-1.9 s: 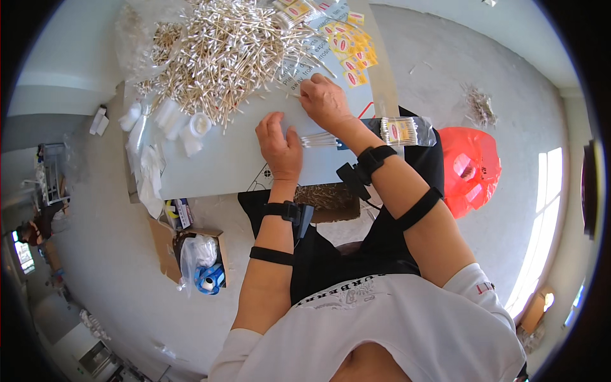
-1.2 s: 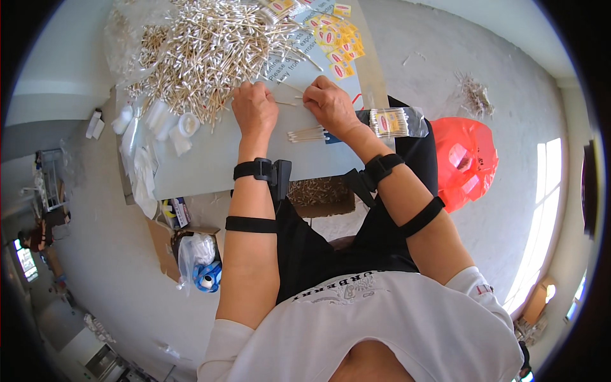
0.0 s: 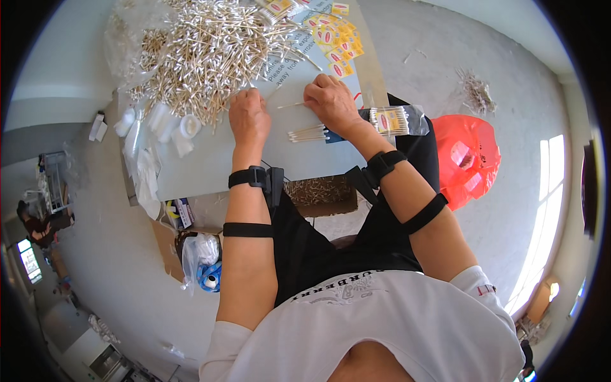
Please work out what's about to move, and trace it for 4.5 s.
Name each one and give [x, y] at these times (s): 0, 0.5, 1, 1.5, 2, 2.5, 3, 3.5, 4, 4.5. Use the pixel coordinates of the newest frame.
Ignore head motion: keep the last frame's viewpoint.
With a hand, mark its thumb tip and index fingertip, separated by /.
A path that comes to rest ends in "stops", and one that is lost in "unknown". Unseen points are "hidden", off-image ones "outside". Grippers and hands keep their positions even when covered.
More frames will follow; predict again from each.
left hand: [263, 102]/[262, 99] [288, 112]/[284, 100] [291, 115]/[289, 111] [294, 115]/[292, 106] [296, 118]/[291, 106] [297, 116]/[288, 96] [289, 114]/[288, 98] [291, 117]/[293, 102] [277, 119]/[273, 106] [279, 117]/[273, 106]
right hand: [309, 104]/[311, 98] [328, 104]/[328, 101] [324, 99]/[320, 95] [312, 101]/[311, 93] [323, 85]/[323, 83] [319, 57]/[319, 54] [315, 92]/[317, 91] [310, 93]/[304, 89] [284, 70]/[297, 63] [292, 71]/[291, 67]

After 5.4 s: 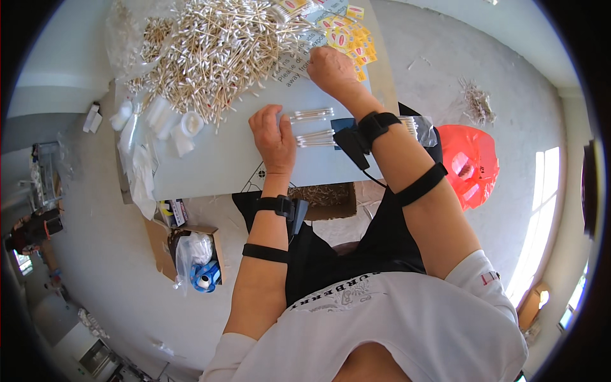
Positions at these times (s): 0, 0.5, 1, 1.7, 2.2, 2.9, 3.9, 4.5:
row of wooden cotton swabs: [316, 139] [316, 139] [319, 129] [316, 133] [319, 133] [320, 125] [319, 125] [318, 129]
left hand: [286, 117]/[282, 107] [287, 117]/[283, 104] [307, 130]/[300, 106] [291, 114]/[276, 92] [307, 125]/[295, 102] [304, 116]/[290, 95] [310, 119]/[311, 118] [307, 119]/[307, 117]
right hand: [307, 62]/[315, 60] [308, 92]/[310, 92] [332, 111]/[332, 91] [335, 114]/[332, 101] [338, 115]/[335, 99] [344, 101]/[337, 88] [331, 133]/[331, 128] [330, 135]/[332, 129]

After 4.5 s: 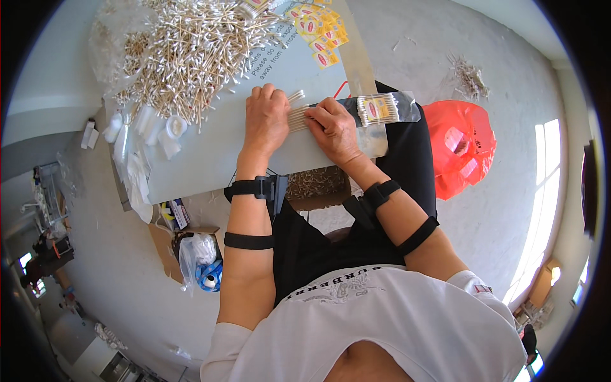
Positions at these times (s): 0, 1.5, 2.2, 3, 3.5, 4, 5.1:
left hand: [286, 109]/[285, 107] [243, 72]/[247, 72] [247, 72]/[240, 76] [278, 105]/[275, 96] [301, 125]/[279, 98] unknown
right hand: [310, 121]/[310, 115] [319, 114]/[317, 108] [320, 114]/[316, 109] [320, 95]/[317, 82] [327, 101]/[325, 92] [321, 122]/[321, 119] [319, 117]/[318, 113]

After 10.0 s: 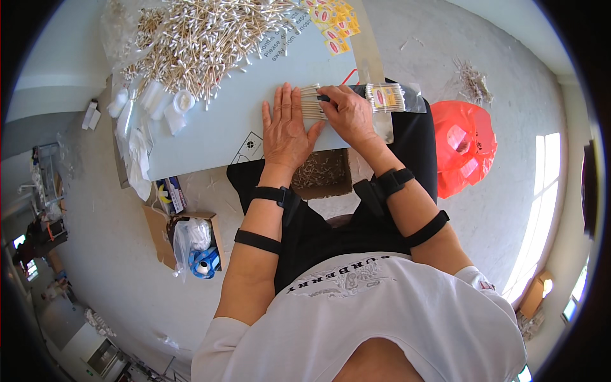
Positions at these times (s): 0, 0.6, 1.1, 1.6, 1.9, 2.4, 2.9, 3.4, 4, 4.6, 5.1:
row of wooden cotton swabs: [309, 102] [310, 101] [309, 101] [309, 101] [309, 101] [309, 102] [309, 101] [318, 102] [324, 102] hidden hidden
right hand: [324, 102]/[322, 91] [330, 114]/[331, 104] [329, 114]/[329, 107] [328, 114]/[329, 105] [326, 114]/[326, 101] [327, 115]/[324, 99] [325, 110]/[321, 92] [293, 45]/[301, 45] [326, 82]/[325, 81] [331, 79]/[330, 67] [329, 89]/[322, 73]

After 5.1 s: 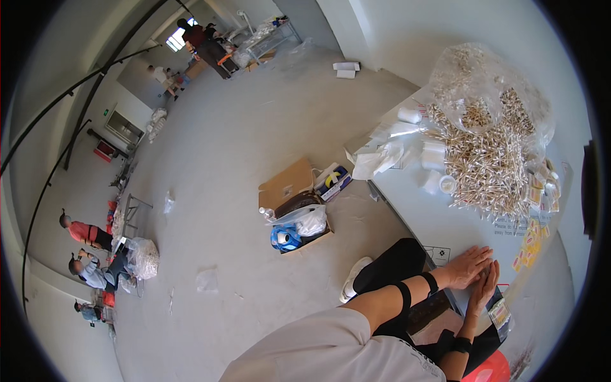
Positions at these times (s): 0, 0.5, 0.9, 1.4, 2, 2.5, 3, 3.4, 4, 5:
row of wooden cotton swabs: hidden hidden hidden [475, 269] [490, 293] [489, 295] [489, 295] [489, 295] [484, 288] hidden
left hand: [477, 279]/[490, 259] [470, 291]/[484, 261] [465, 288]/[479, 261] [461, 282]/[478, 257] [478, 309]/[495, 282] [473, 312]/[491, 288] [476, 305]/[496, 284] [475, 303]/[495, 286] [466, 298]/[487, 280] unknown
right hand: [485, 275]/[492, 263] [477, 283]/[486, 267] [470, 286]/[482, 268] [471, 294]/[496, 281] unknown

